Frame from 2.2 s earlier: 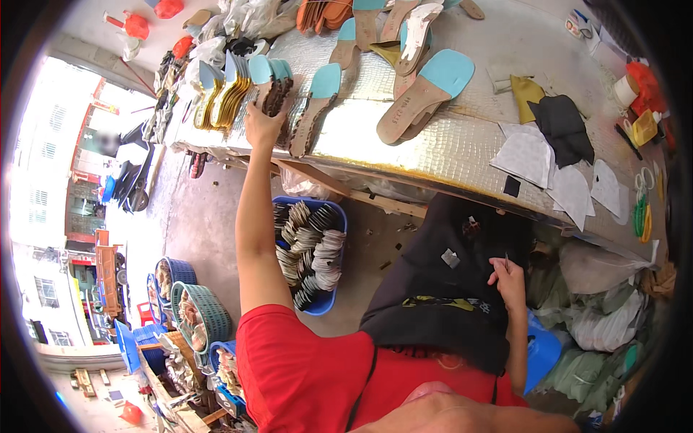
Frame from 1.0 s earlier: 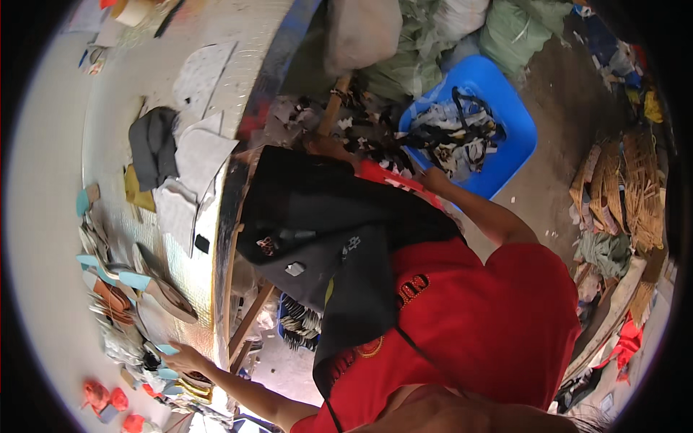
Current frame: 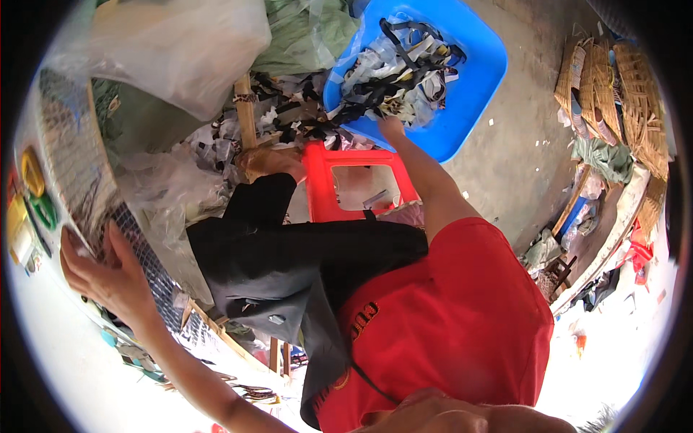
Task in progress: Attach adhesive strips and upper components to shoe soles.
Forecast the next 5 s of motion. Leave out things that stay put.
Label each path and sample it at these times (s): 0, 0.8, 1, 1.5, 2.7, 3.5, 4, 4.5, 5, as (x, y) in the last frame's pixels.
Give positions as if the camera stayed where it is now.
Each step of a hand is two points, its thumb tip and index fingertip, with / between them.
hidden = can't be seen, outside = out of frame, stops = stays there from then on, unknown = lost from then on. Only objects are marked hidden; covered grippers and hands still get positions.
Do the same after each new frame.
leopard-print adhesive strip: hidden hidden hidden hidden (277, 298) (220, 362) (272, 321) (282, 358) (282, 358)
long translucent backing strip: hidden hidden hidden hidden (315, 182) (260, 252) (262, 337) (285, 315) (301, 256)
bunch of black scrap strips: (395, 70) (393, 55) (447, 23) (417, 28) stops
left hand: (107, 225)/(65, 229) (103, 222)/(61, 226) (101, 218)/(61, 222) (103, 231)/(63, 235) (274, 281)/(275, 261) (216, 400)/(218, 401) outside (268, 391)/(266, 389) (272, 307)/(252, 307)
right hand: (373, 116)/(379, 122) (405, 49)/(405, 51) (479, 17)/(474, 22) (392, 60)/(398, 62) (319, 279)/(320, 278) (481, 106)/(487, 108) (291, 230)/(285, 215) (294, 207)/(273, 189) (310, 257)/(292, 229)

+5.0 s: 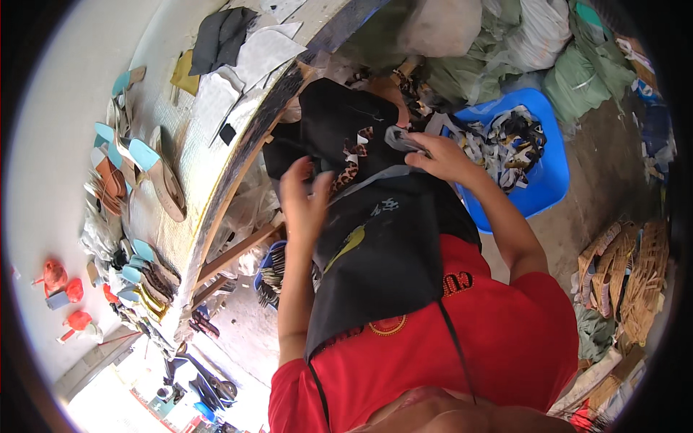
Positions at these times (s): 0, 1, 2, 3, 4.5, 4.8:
tan insole with teal toe: (160, 178) (160, 178) (160, 178) (160, 178) (227, 213) (254, 205)
leopard-print adhesive strip: (351, 165) hidden (243, 196) (226, 192) (217, 169) (236, 161)
long translucent backing strip: (395, 157) (560, 141) hidden hidden hidden hidden
left hand: (326, 175)/(306, 161) (165, 277)/(166, 271) (237, 196)/(254, 199) (221, 200)/(247, 190) (202, 202)/(213, 181) (224, 193)/(242, 167)
right hand: (408, 158)/(408, 135) (583, 97)/(585, 88) (270, 172)/(256, 173) (256, 161)/(261, 200) (246, 162)/(242, 157) (266, 166)/(252, 156)

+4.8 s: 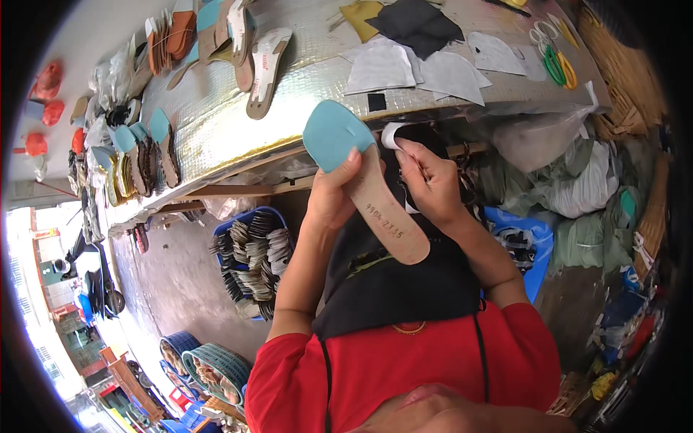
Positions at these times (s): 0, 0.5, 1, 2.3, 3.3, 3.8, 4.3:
tan insole with teal toe: (364, 180) (361, 191) (362, 186) (352, 160) (384, 172) (329, 148) (301, 133)
leopard-print adhesive strip: (393, 136) (384, 154) (384, 163) (392, 207) (414, 208) (389, 190) (434, 197)
small metal thread snips: hidden hidden hidden (408, 210) (418, 157) hidden hidden
left hand: (357, 150)/(371, 139) (356, 158)/(375, 151) (348, 153)/(364, 144) (368, 159)/(375, 158) (398, 187)/(407, 186) (343, 147)/(352, 148) (317, 125)/(334, 124)
right hand: (401, 158)/(395, 141) (406, 174)/(390, 160) (396, 183)/(387, 171) (400, 211)/(400, 206) (389, 167)/(390, 172) (401, 203)/(397, 193) (365, 208)/(363, 202)

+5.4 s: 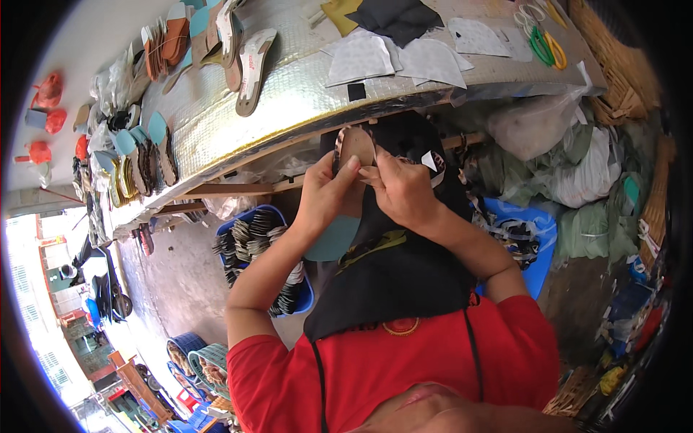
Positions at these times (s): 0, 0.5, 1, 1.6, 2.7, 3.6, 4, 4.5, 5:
tan insole with teal toe: (346, 195) (353, 183) (325, 174) (315, 192) (303, 203) (336, 197) (351, 209) (353, 218) (339, 213)
leopard-print adhesive strip: (374, 152) (365, 143) (357, 168) (357, 174) (390, 163) stops
small metal thread snips: hidden hidden hidden (389, 143) hidden hidden (362, 136) hidden hidden
left hand: (357, 159)/(361, 163) (353, 135)/(373, 140) (306, 120)/(333, 130) (290, 151)/(318, 163) (267, 169)/(292, 175) (350, 176)/(347, 180) (358, 178)/(343, 139) (328, 154)/(347, 168) (293, 172)/(319, 173)
right hand: (368, 171)/(374, 153) (368, 156)/(365, 162) (364, 177)/(370, 197) (370, 158)/(367, 160) (336, 169)/(331, 191) (349, 159)/(351, 161) (346, 145)/(347, 158) (360, 204)/(361, 210) (355, 205)/(355, 211)

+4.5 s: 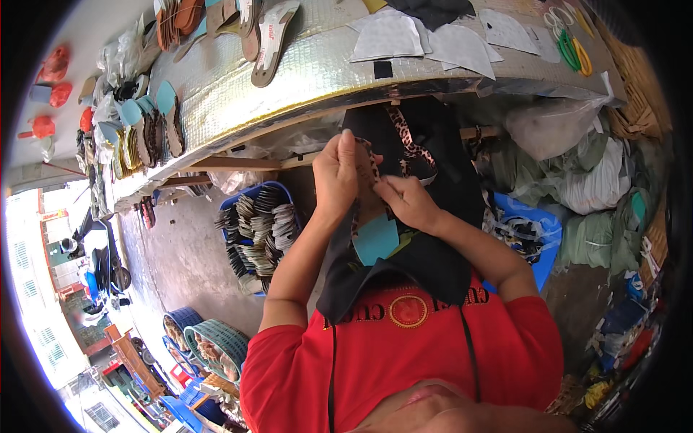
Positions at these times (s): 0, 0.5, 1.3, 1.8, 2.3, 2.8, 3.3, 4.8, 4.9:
tan insole with teal toe: (369, 201) (354, 195) (162, 119) stops
tan insole with teal toe and white underside: (272, 42) (272, 42) (272, 42) (272, 42) (276, 31) (309, 102) (323, 106) (377, 162) (365, 159)
leopard-print adhesive strip: (412, 146) (412, 146) (412, 146) (412, 146) (435, 145) (419, 132) (405, 123) (450, 127) (452, 124)
small metal thread snips: hidden hidden (392, 124) (388, 128) hidden hidden hidden hidden (477, 123)
left hand: (349, 132)/(367, 149) (309, 148)/(336, 151) (177, 125)/(154, 135) (251, 48)/(227, 43) (266, 26)/(260, 20) (309, 88)/(307, 75) (317, 96)/(322, 90) (374, 134)/(385, 122) (364, 131)/(376, 117)
right hand: (377, 187)/(376, 193) (371, 187)/(371, 194) (402, 126)/(404, 112) (398, 126)/(400, 118) (454, 139)/(451, 140) (390, 155)/(400, 142) (382, 142)/(385, 137) (452, 127)/(448, 126) (455, 123)/(447, 125)

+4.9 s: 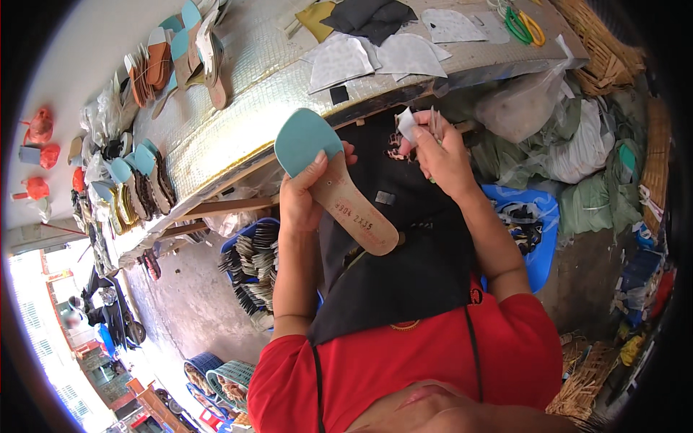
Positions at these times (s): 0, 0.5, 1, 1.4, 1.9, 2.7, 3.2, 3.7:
tan insole with teal toe and white underside: (334, 182) (355, 183) (335, 184) (352, 177) (352, 176) (302, 137) (261, 102) (261, 102)
leopard-print adhesive strip: (405, 132) (381, 133) (403, 115) (378, 139) (372, 128) (377, 111) (367, 99) (358, 110)
small metal thread snips: (435, 123) (409, 150) (433, 119) (401, 138) (401, 131) (408, 120) (391, 121) (385, 133)
left hand: (328, 156)/(339, 140) (357, 161)/(356, 131) (335, 162)/(344, 140) (354, 158)/(360, 135) (353, 160)/(354, 135) (289, 112)/(291, 106) (311, 97)/(314, 108) (351, 124)/(356, 130)
right hand: (414, 129)/(408, 132) (388, 145)/(385, 143) (407, 119)/(402, 125) (378, 140)/(372, 145) (378, 134)/(373, 144) (385, 120)/(380, 129) (374, 116)/(374, 111) (371, 122)/(371, 117)

